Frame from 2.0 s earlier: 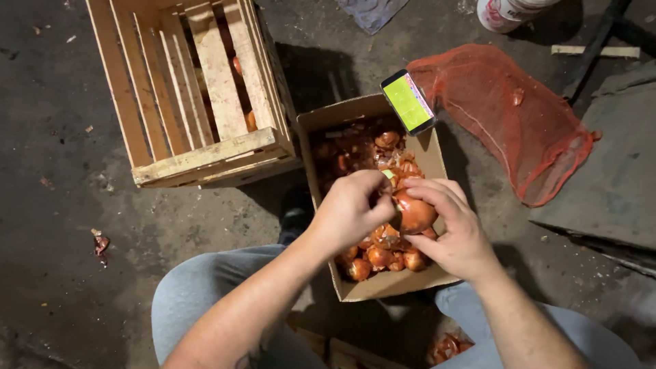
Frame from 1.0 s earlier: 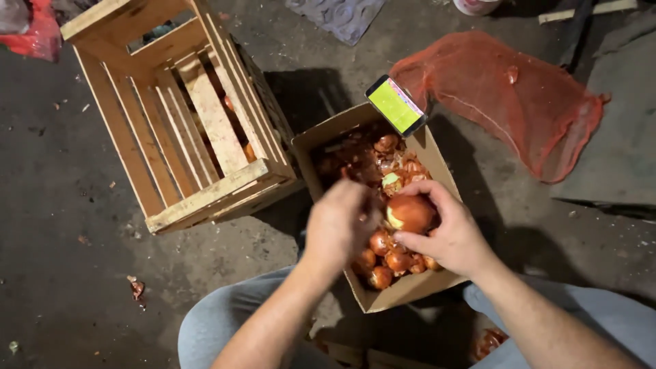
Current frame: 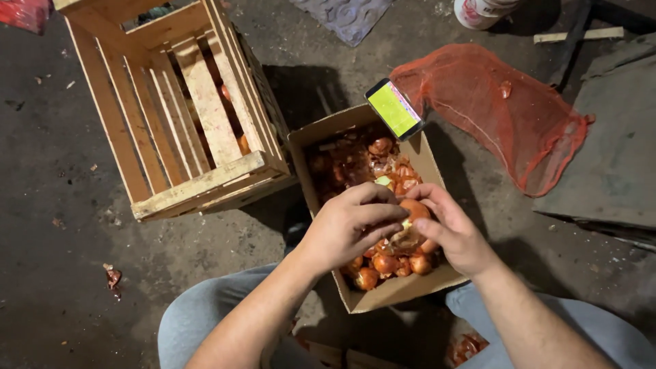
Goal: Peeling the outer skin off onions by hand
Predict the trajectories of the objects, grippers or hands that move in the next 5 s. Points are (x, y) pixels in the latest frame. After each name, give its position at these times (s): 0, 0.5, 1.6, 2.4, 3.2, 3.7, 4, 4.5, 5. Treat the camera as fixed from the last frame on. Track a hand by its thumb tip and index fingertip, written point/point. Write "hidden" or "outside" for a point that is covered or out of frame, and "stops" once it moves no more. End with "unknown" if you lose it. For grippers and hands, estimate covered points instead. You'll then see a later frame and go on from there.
large brown onion: (412, 219) (411, 223) (397, 223) (400, 215) (403, 217) (403, 211) (399, 216) (400, 219) (399, 223)
left hand: (397, 228)/(403, 215) (356, 199)/(354, 191) (367, 201)/(364, 190) (376, 196)/(377, 165) (376, 221)/(374, 215) (366, 201)/(370, 198) (394, 224)/(391, 205) (373, 190)/(366, 179) (384, 201)/(384, 200)
right hand: (417, 224)/(409, 193) (414, 248)/(408, 192) (389, 256)/(391, 201) (403, 235)/(398, 189) (397, 245)/(406, 204) (405, 239)/(414, 198) (400, 243)/(404, 200) (404, 245)/(406, 205) (384, 258)/(396, 195)

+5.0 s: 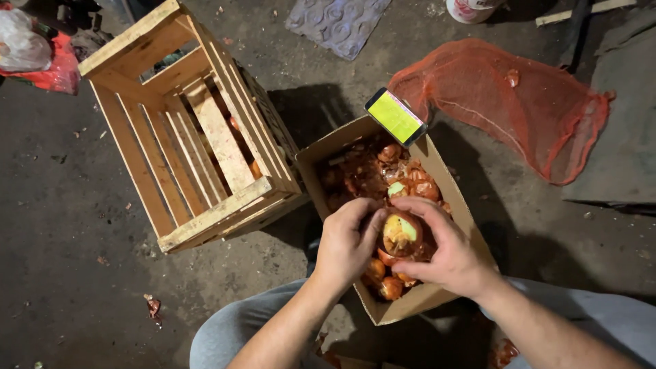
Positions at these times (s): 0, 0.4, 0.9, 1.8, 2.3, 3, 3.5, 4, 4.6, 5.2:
large brown onion: (401, 234) (412, 233) (407, 222) (430, 201) (416, 218) (413, 218) (415, 223) (414, 222) (409, 225) (409, 215)
left hand: (383, 214)/(384, 212) (365, 204)/(365, 199) (368, 209)/(373, 187) (355, 241)/(361, 234) (394, 227)/(398, 202) (394, 236)/(389, 226) (404, 236)/(396, 221) (399, 233)/(392, 218) (398, 229)/(397, 220) (405, 247)/(406, 244)
right hand: (390, 269)/(396, 206) (414, 271)/(412, 206) (406, 250)/(406, 196) (442, 203)/(443, 173) (401, 251)/(413, 192) (405, 250)/(413, 198) (416, 249)/(412, 199) (406, 246)/(416, 197) (413, 255)/(403, 197) (405, 244)/(409, 186)

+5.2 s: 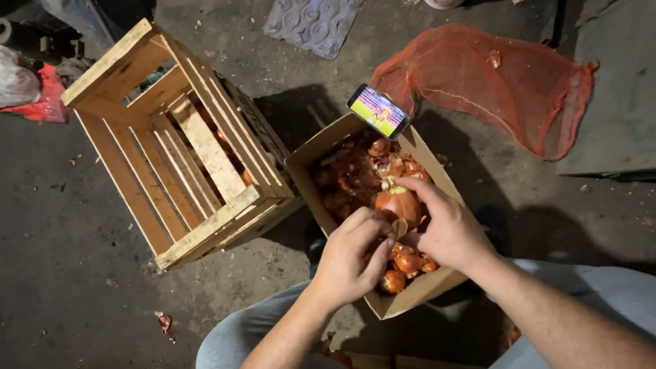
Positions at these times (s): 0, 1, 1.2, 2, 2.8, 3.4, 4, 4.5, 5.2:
large brown onion: (398, 208) (408, 206) (416, 200) (396, 211) (397, 213) (397, 212) (392, 213) (412, 200) (399, 206)
left hand: (394, 240)/(394, 238) (365, 227)/(369, 225) (356, 222)/(358, 219) (375, 234)/(377, 199) (383, 230)/(377, 221) (378, 228)/(376, 224) (380, 238)/(378, 238) (358, 239)/(357, 245) (375, 226)/(372, 211)
right hand: (397, 237)/(396, 179) (422, 206)/(409, 174) (437, 196)/(419, 171) (391, 242)/(400, 183) (398, 245)/(398, 191) (399, 244)/(403, 188) (396, 245)/(396, 186) (433, 192)/(413, 181) (426, 204)/(407, 189)

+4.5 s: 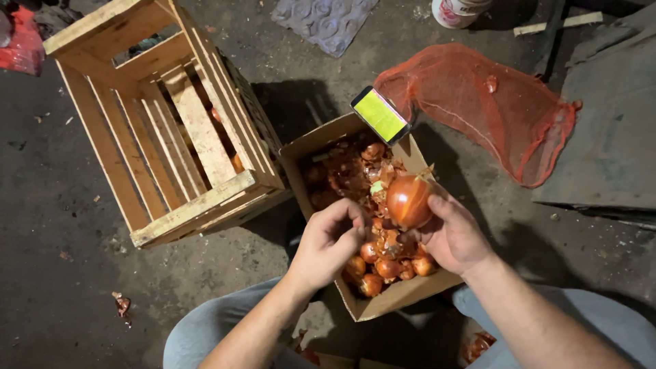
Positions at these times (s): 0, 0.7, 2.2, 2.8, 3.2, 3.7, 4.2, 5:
large brown onion: (411, 201) (400, 205) (390, 218) (392, 210) (392, 213) (390, 222) (399, 222) (389, 226)
left hand: (358, 234)/(356, 239) (377, 221)/(376, 206) (375, 235)/(374, 226) (377, 225)/(373, 207) (373, 223)/(373, 217) (348, 204)/(344, 202) (330, 203)/(336, 195) (378, 230)/(375, 199)
right hand: (434, 194)/(414, 182) (425, 205)/(407, 190) (387, 251)/(388, 195) (393, 242)/(397, 182) (397, 245)/(401, 185) (383, 249)/(396, 201) (397, 261)/(404, 197) (398, 256)/(392, 203)

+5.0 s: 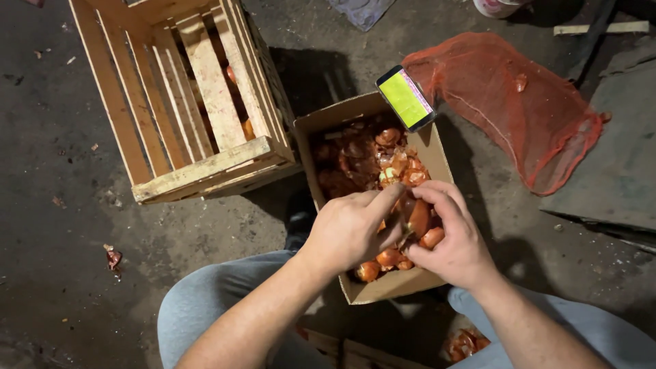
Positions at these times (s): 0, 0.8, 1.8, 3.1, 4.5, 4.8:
large brown onion: (409, 216) (408, 213) (425, 213) (423, 209) (421, 222) (420, 227)
left hand: (400, 219)/(401, 186) (386, 204)/(378, 199) (395, 206)/(392, 206) (351, 179)/(347, 176) (401, 231)/(402, 207) (397, 226)/(398, 215)
right hand: (410, 247)/(413, 193) (409, 243)/(413, 192) (416, 242)/(422, 183) (427, 232)/(429, 176) (422, 240)/(410, 191) (422, 242)/(405, 197)

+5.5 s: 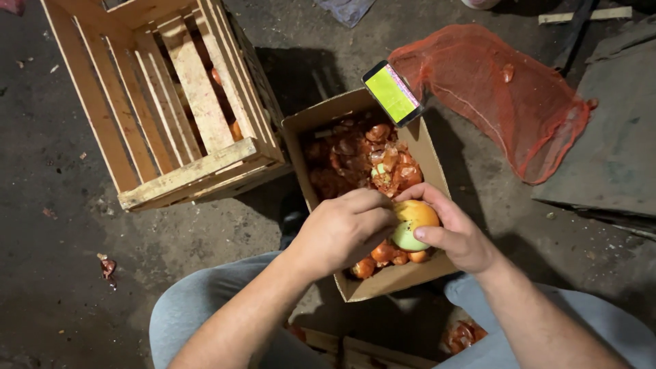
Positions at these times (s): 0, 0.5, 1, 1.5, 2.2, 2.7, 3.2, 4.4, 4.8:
large brown onion: (413, 224) (408, 226) (410, 221) (413, 222) (409, 215) (411, 208) (407, 203) (409, 210) (408, 209)
left hand: (394, 229)/(390, 221) (375, 207)/(375, 197) (389, 229)/(383, 216) (351, 202)/(364, 187) (382, 201)/(391, 194) (397, 222)/(406, 196) (396, 212)/(389, 200) (376, 205)/(382, 198) (386, 211)/(385, 201)
right hand: (417, 232)/(400, 196) (418, 236)/(399, 194) (414, 228)/(400, 190) (424, 234)/(400, 192) (423, 225)/(404, 182) (436, 200)/(402, 173) (423, 205)/(409, 174) (394, 242)/(405, 182) (392, 244)/(407, 184)

